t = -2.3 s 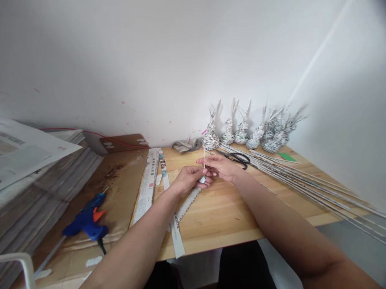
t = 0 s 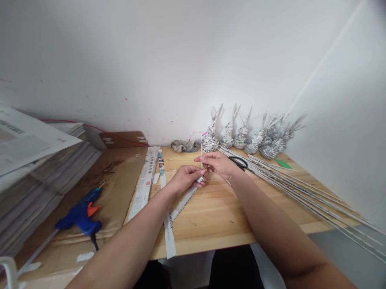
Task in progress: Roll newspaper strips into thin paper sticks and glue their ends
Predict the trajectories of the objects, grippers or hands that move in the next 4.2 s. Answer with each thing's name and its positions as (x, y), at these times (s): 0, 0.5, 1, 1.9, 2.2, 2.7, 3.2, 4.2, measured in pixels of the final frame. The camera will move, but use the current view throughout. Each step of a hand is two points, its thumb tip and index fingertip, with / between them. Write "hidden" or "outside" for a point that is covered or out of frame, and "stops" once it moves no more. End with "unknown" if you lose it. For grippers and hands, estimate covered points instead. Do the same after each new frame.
rolled newspaper strip stick: (202, 166) (202, 166) (202, 166) (203, 163) (203, 163) (204, 161) (204, 160) (205, 158)

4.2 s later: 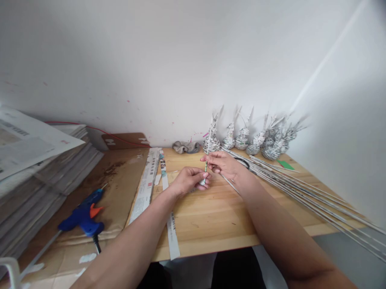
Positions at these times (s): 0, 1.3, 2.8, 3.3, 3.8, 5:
rolled newspaper strip stick: (207, 159) (210, 157) (210, 158) (210, 157) (210, 156) (183, 152)
left hand: (209, 174)/(211, 179) (210, 175)/(211, 179) (210, 176)/(211, 181) (209, 174)/(210, 178) (209, 174)/(211, 179) (191, 156)/(192, 156)
right hand: (205, 158)/(204, 162) (210, 150)/(207, 154) (211, 152)/(208, 155) (209, 152)/(205, 155) (206, 158)/(206, 160) (194, 163)/(195, 165)

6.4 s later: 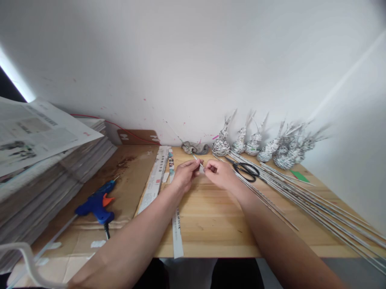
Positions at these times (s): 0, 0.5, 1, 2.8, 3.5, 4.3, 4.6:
rolled newspaper strip stick: (192, 155) (195, 155) (194, 154) (216, 158) (203, 152) (214, 160) (215, 161)
left hand: (202, 160)/(202, 160) (202, 160)/(202, 161) (202, 160)/(202, 161) (217, 180)/(216, 181) (209, 165)/(210, 163) (216, 178)/(217, 177) (218, 183)/(217, 178)
right hand: (206, 170)/(208, 174) (203, 171)/(204, 174) (200, 170)/(203, 172) (212, 162)/(210, 164) (190, 149)/(191, 151) (215, 159)/(209, 160) (214, 160)/(210, 162)

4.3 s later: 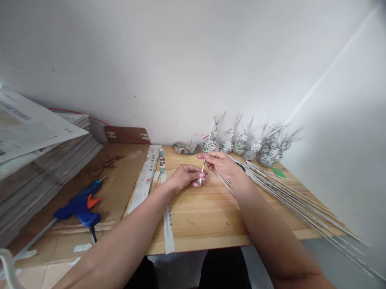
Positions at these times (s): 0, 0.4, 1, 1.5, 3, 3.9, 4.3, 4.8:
right hand: (205, 157)/(200, 158) (204, 158)/(201, 160) (204, 157)/(205, 161) (202, 160)/(203, 163) (203, 159)/(206, 162) (202, 161)/(205, 164) stops

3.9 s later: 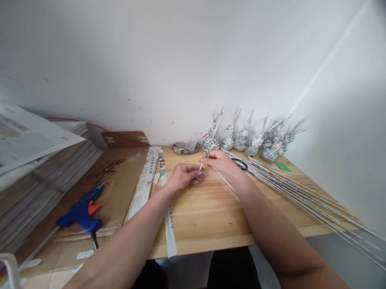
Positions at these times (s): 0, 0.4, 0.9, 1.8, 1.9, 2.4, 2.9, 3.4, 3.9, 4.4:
right hand: (200, 160)/(204, 163) (199, 163)/(202, 163) (199, 161)/(201, 163) (204, 153)/(206, 157) (204, 152)/(210, 157) (208, 149)/(206, 151) (205, 152)/(208, 155) (203, 156)/(205, 159) (201, 158)/(205, 161) (200, 160)/(203, 163)

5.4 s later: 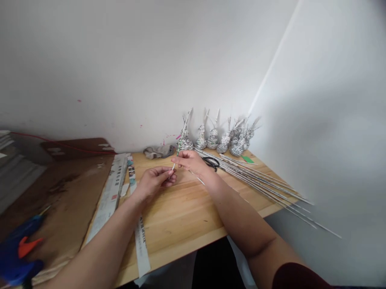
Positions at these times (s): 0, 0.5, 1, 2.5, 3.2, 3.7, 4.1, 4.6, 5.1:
right hand: (173, 160)/(178, 162) (173, 157)/(173, 160) (177, 151)/(182, 157) (174, 157)/(180, 161) (170, 161)/(178, 163) (169, 163)/(173, 165) (168, 164)/(175, 166) (168, 161)/(173, 165) (170, 159)/(178, 163)

